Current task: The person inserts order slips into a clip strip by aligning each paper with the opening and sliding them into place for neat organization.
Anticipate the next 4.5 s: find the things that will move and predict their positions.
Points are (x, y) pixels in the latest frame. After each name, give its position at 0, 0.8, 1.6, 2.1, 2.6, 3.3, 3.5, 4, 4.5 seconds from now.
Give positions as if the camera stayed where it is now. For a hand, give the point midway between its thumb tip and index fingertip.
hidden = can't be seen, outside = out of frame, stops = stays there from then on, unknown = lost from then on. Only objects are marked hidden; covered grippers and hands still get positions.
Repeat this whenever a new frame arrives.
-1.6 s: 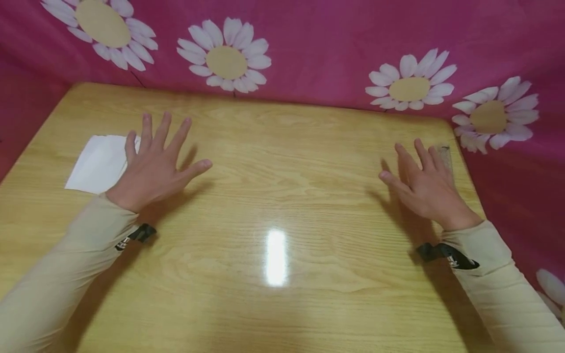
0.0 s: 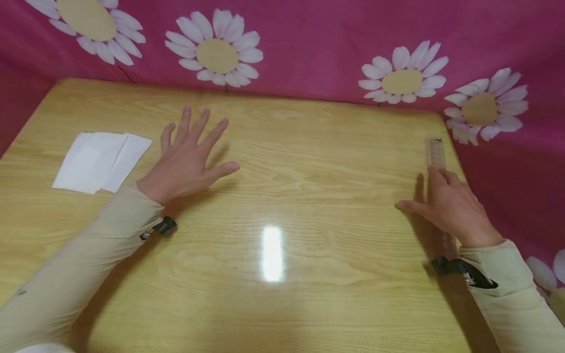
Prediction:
clear plastic clip strip: (441, 191) (443, 192) (444, 192) (441, 190) (436, 187) (421, 181) (415, 180) (403, 179) (392, 177)
left hand: (238, 145) (258, 150) (278, 156) unknown
right hand: (410, 187) (428, 223) (438, 231) (443, 221) (442, 220) (437, 216) (436, 214) (432, 212) (427, 207)

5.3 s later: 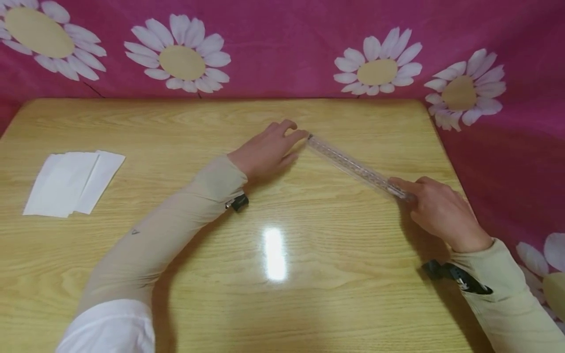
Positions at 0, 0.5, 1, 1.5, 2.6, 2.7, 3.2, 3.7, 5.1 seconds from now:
clear plastic clip strip: (360, 170) (352, 171) (344, 173) (334, 171) (299, 164) (296, 163) (282, 159) (270, 155) (248, 145)
left hand: (308, 145) (314, 147) (305, 156) (294, 155) (260, 155) (256, 155) (241, 153) (230, 151) (203, 143)
right hand: (402, 192) (395, 188) (386, 186) (374, 181) (341, 168) (337, 167) (325, 160) (318, 151) (293, 141)

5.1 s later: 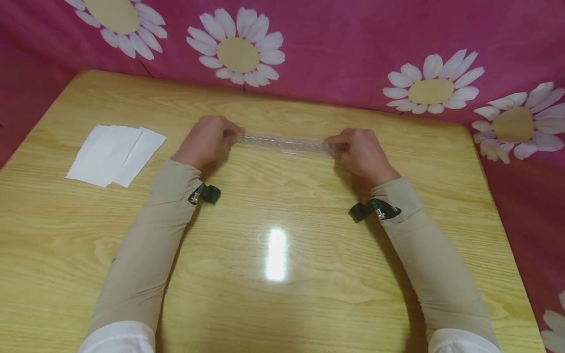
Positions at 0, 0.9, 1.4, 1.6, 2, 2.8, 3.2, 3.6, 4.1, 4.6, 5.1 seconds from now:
clear plastic clip strip: (286, 145) (282, 141) (275, 139) stops
left hand: (244, 137) (242, 128) (225, 121) (216, 120) (191, 117) (148, 115) (138, 123) (133, 128) (128, 135) (122, 144) (120, 151)

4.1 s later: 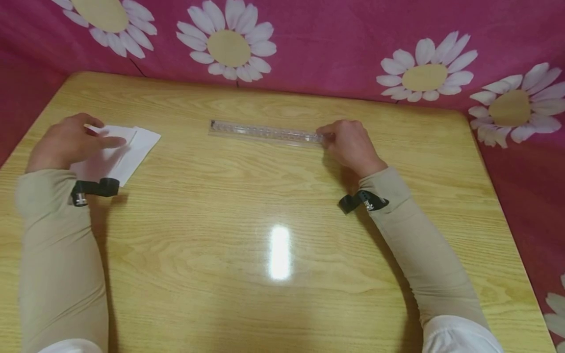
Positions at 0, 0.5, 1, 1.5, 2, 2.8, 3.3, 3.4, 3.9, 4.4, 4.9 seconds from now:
white paper order slip: (106, 156) (106, 156) (106, 155) (107, 153) (107, 147) (104, 135) (108, 128) (108, 127) (119, 127) (131, 128) (138, 130)
left hand: (121, 134) (115, 144) (113, 151) (112, 146) (109, 142) (113, 126) (112, 117) (112, 115) (123, 116) (135, 118) (141, 121)

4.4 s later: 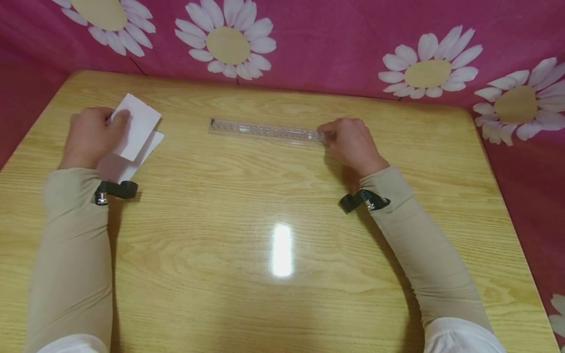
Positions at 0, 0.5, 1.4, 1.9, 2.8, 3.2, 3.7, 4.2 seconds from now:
white paper order slip: (130, 126) (138, 128) (146, 130) (154, 131) (166, 132) (172, 133) (179, 136) (184, 139)
left hand: (135, 117) (141, 120) (145, 127) (153, 128) (167, 130) (174, 127) (182, 128) (184, 132)

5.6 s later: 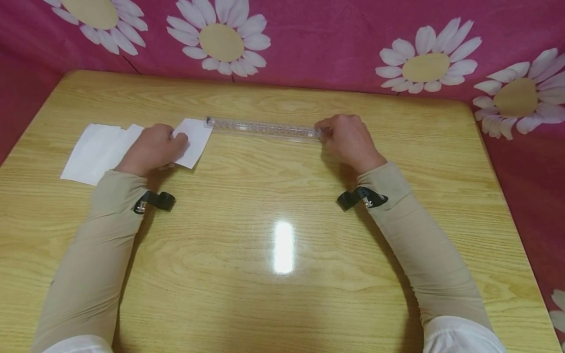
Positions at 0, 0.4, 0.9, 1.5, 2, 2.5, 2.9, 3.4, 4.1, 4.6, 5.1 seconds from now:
white paper order slip: (188, 142) (190, 145) (191, 145) (193, 145) (194, 146) (197, 145) (200, 146) (202, 146) (207, 147) (212, 147) (215, 148)
left hand: (189, 145) (190, 146) (190, 145) (192, 143) (192, 143) (194, 142) (196, 141) (205, 146) (210, 147) (215, 149) (219, 149)

